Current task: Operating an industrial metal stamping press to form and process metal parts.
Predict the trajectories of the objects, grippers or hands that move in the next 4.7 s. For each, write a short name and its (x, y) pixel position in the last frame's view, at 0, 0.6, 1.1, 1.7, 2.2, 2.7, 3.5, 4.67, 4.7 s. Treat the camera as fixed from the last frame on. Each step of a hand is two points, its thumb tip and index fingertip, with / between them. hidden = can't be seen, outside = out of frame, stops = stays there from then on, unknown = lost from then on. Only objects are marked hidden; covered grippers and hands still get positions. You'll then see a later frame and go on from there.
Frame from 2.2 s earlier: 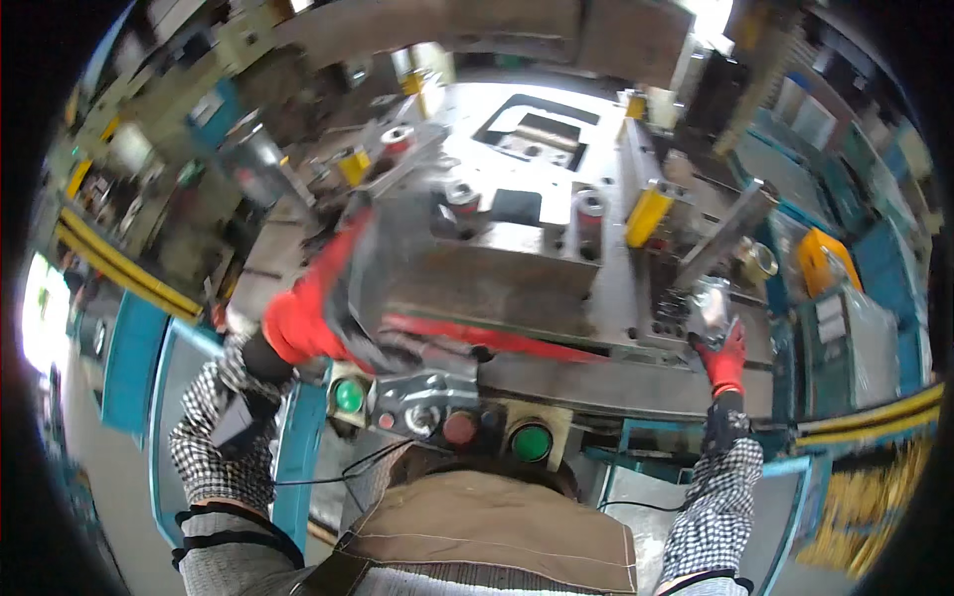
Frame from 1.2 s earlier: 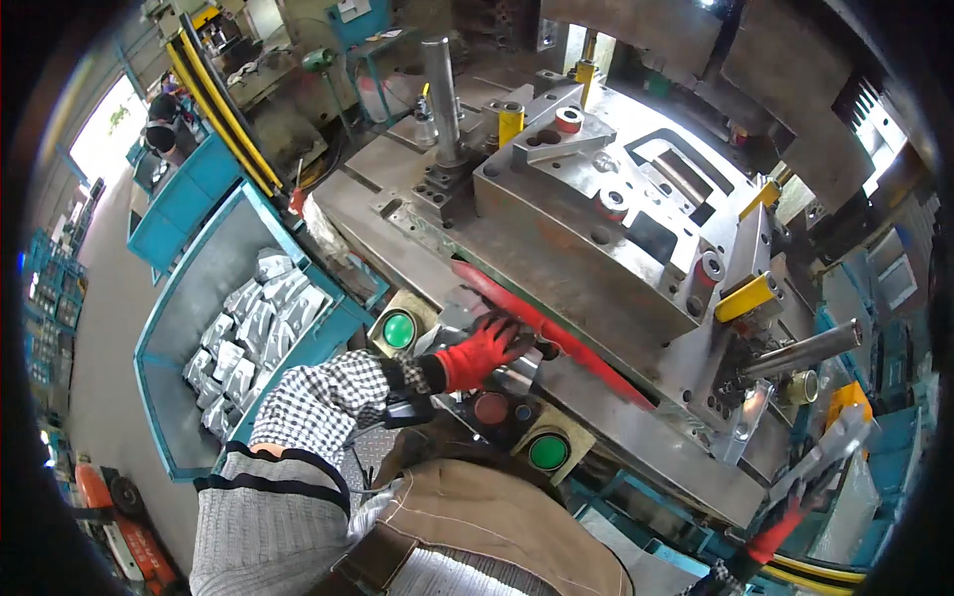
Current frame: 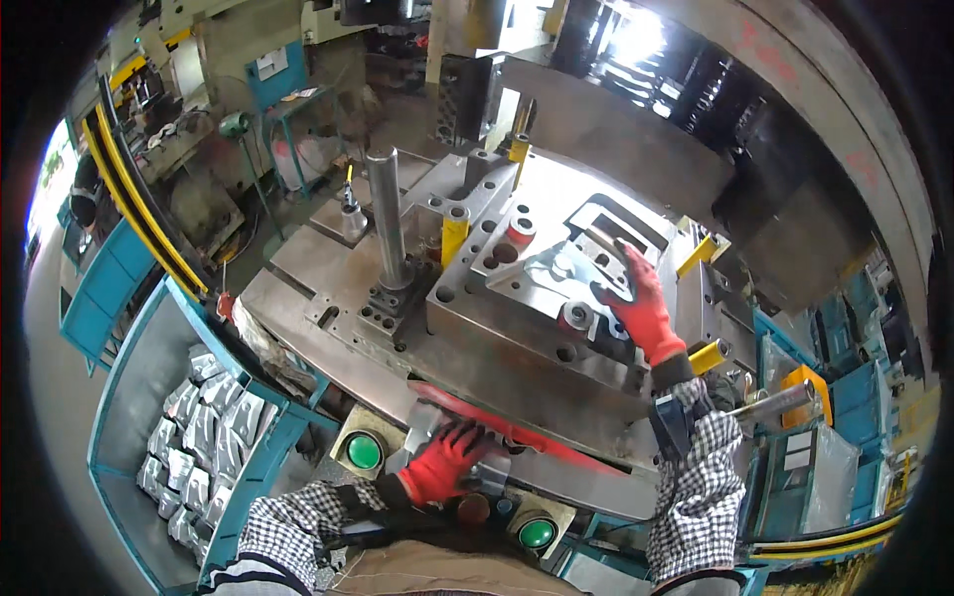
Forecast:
stamped metal bracket: (574, 274) (564, 277) (564, 277) (564, 277) (564, 277) (600, 292) (488, 494) (454, 447) (455, 443)
stamped metal bracket: (707, 450) (707, 450) (707, 450) (707, 450) (707, 450) (707, 450) (709, 428) (587, 272) (584, 267)
left hand: (465, 486)/(488, 442) (346, 442)/(338, 423) (352, 439)/(345, 423) (350, 438)/(346, 425) (448, 375)/(471, 337) (592, 326)/(619, 287) (481, 546)/(513, 480) (475, 465)/(503, 444) (473, 463)/(502, 442)
right hand: (603, 291)/(620, 251) (542, 530)/(561, 506) (537, 524)/(558, 506) (535, 527)/(553, 505) (543, 527)/(562, 505) (592, 566)/(600, 552) (684, 449)/(721, 429) (619, 327)/(627, 246) (615, 316)/(617, 238)

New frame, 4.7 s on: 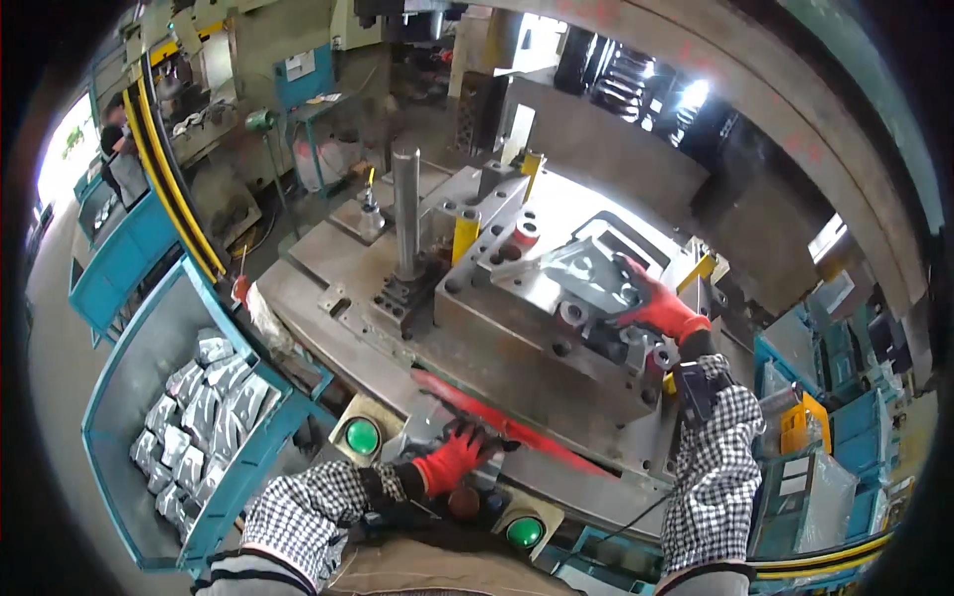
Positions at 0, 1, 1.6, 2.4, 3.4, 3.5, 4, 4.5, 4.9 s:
stamped metal bracket: (589, 276) (586, 297) (586, 297) hidden (609, 300) (615, 296) (479, 458) (458, 438) (461, 450)
stamped metal bracket: hidden (706, 475) (706, 475) (706, 475) (706, 475) (706, 475) (712, 457) (726, 463) (723, 509)
left hand: (470, 459)/(500, 440) (372, 425)/(368, 390) (355, 429)/(350, 414) (355, 424)/(350, 415) (604, 337)/(636, 301) (605, 328)/(643, 280) (465, 510)/(502, 439) (479, 466)/(505, 445) (444, 459)/(475, 429)
right hand: (615, 324)/(621, 253) (578, 554)/(589, 532) (520, 540)/(550, 521) (517, 540)/(546, 524) (617, 590)/(626, 580) (648, 568)/(665, 558) (684, 478)/(722, 460) (705, 484)/(743, 470) (668, 543)/(737, 496)

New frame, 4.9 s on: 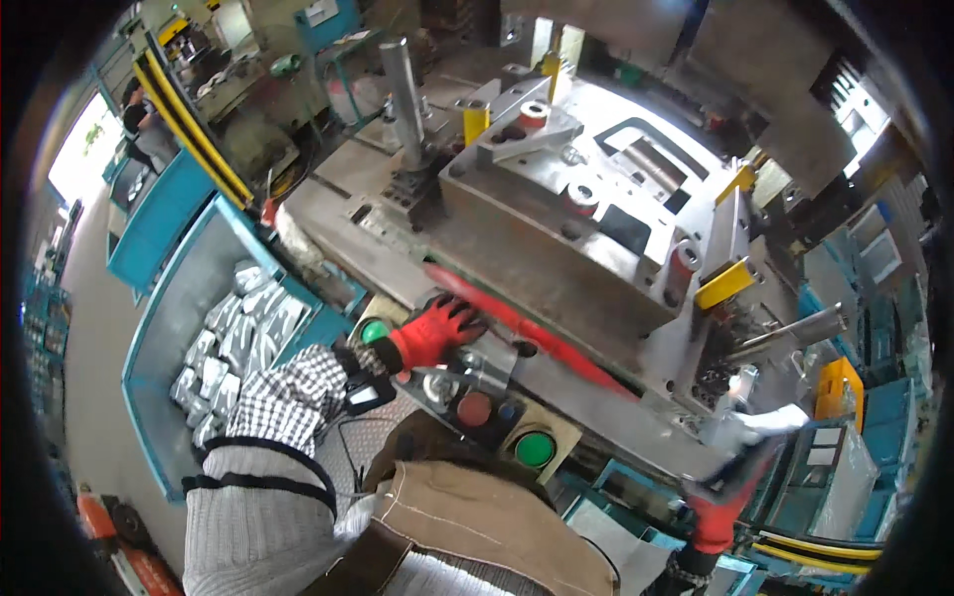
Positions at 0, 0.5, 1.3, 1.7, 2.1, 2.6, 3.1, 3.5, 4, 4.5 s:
stamped metal bracket: (745, 447) (597, 159) (603, 175) (603, 175) (603, 175) (603, 175) (603, 175) (624, 198) (583, 153) (466, 364)
left hand: (452, 359)/(484, 325) (449, 365)/(485, 325) (356, 324)/(354, 304) (368, 336)/(364, 323) (366, 328)/(363, 321) (372, 328)/(369, 319) (461, 228)/(482, 198) (599, 206)/(633, 196) (576, 255)/(645, 131) (479, 416)/(514, 364)
right hand: (680, 480)/(763, 438) (628, 208)/(627, 138) (580, 476)/(590, 461) (524, 452)/(559, 442) (524, 451)/(568, 442) (524, 450)/(564, 441) (540, 454)/(570, 434) (570, 502)/(591, 494) (709, 425)/(752, 424) (715, 406)/(755, 393)

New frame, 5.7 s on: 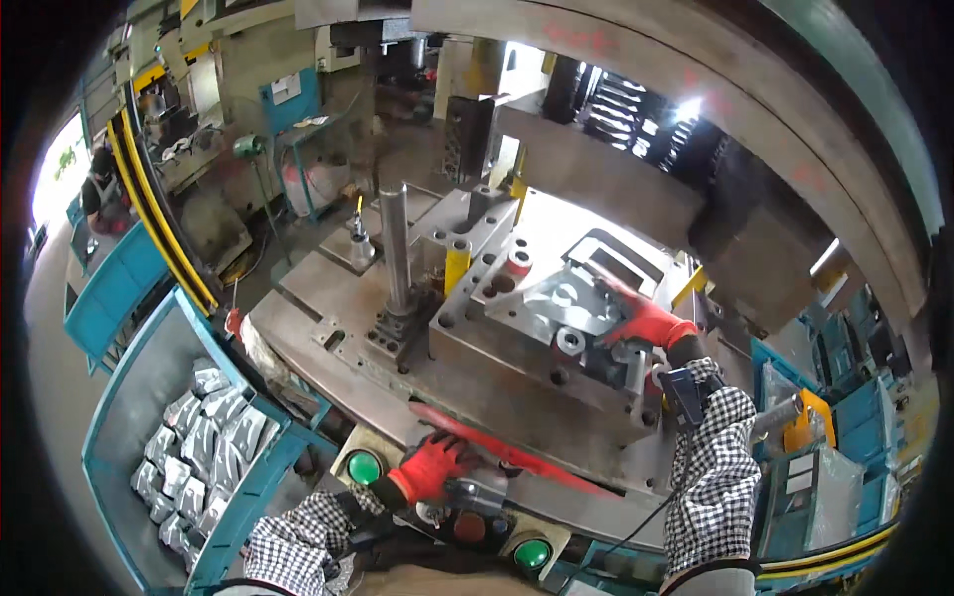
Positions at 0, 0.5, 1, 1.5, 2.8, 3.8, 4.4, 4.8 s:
stamped metal bracket: (574, 302) (565, 303) (572, 314) (572, 314) (572, 314) (594, 299) (467, 484) (455, 465)
stamped metal bracket: hidden hidden (705, 481) (705, 481) (705, 481) (700, 472) (716, 455) (784, 493)
left hand: (447, 490)/(478, 459) (449, 496)/(479, 457) (345, 456)/(339, 439) (356, 467)/(340, 447) (418, 407)/(424, 384) (583, 387)/(627, 271) (486, 516)/(514, 484) (464, 504)/(492, 469)
right hand: (603, 339)/(601, 275) (584, 325)/(599, 284) (559, 565)/(574, 542) (533, 549)/(544, 528) (546, 549)/(563, 529) (678, 505)/(718, 495) (699, 479)/(729, 457) (741, 531)/(778, 502)

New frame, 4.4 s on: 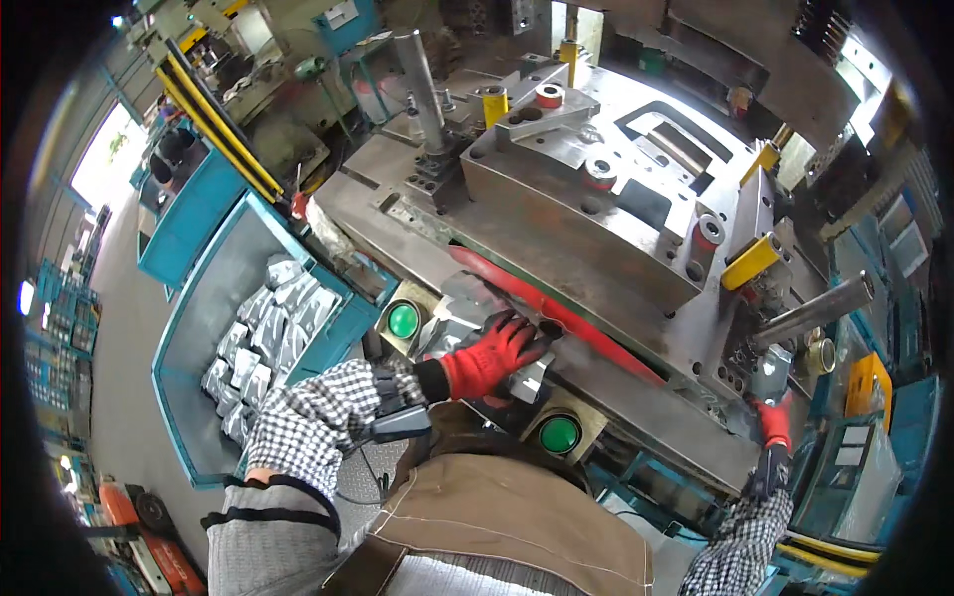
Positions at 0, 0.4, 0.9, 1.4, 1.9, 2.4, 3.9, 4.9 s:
stamped metal bracket: (772, 375) (833, 441) (631, 149) (611, 157) (621, 163) (621, 163) (621, 163) (437, 215)
stamped metal bracket: hidden (756, 396) (756, 396) (756, 396) (756, 396) (756, 396) (756, 396) (765, 379)
left hand: (510, 376)/(542, 340) (493, 364)/(524, 325) (482, 359)/(514, 312) (486, 366)/(514, 312) (386, 307)/(375, 282) (399, 320)/(395, 304) (601, 190)/(649, 144) (439, 311)/(456, 171)
right hand: (751, 399)/(785, 384) (779, 475)/(824, 453) (656, 210)/(672, 129) (637, 183)/(642, 144) (599, 462)/(620, 438) (553, 436)/(590, 421) (575, 441)/(603, 428) (735, 393)/(773, 381)

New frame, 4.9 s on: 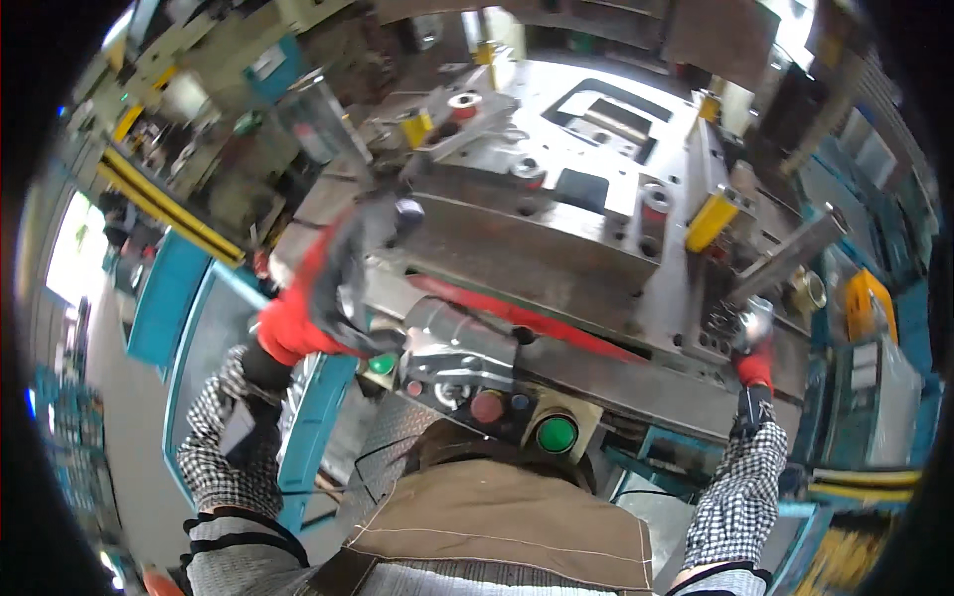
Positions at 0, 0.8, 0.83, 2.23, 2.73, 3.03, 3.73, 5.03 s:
stamped metal bracket: (365, 261) (454, 352) stops
stamped metal bracket: (754, 325) (820, 362) (817, 369) (538, 147) (538, 147) (538, 147) hidden (585, 91)
left hand: (387, 353)/(365, 217) (469, 378)/(492, 339) (465, 380)/(490, 338) (363, 331)/(344, 296) (376, 359)/(369, 344) (378, 362)/(372, 349) (374, 362)/(367, 350) (584, 161)/(611, 69)
right hand: (728, 345)/(764, 324) (790, 424)/(814, 397) (787, 436)/(812, 408) (602, 370)/(600, 335) (556, 439)/(592, 414) (555, 436)/(592, 413) (549, 437)/(583, 410) (731, 432)/(763, 421)

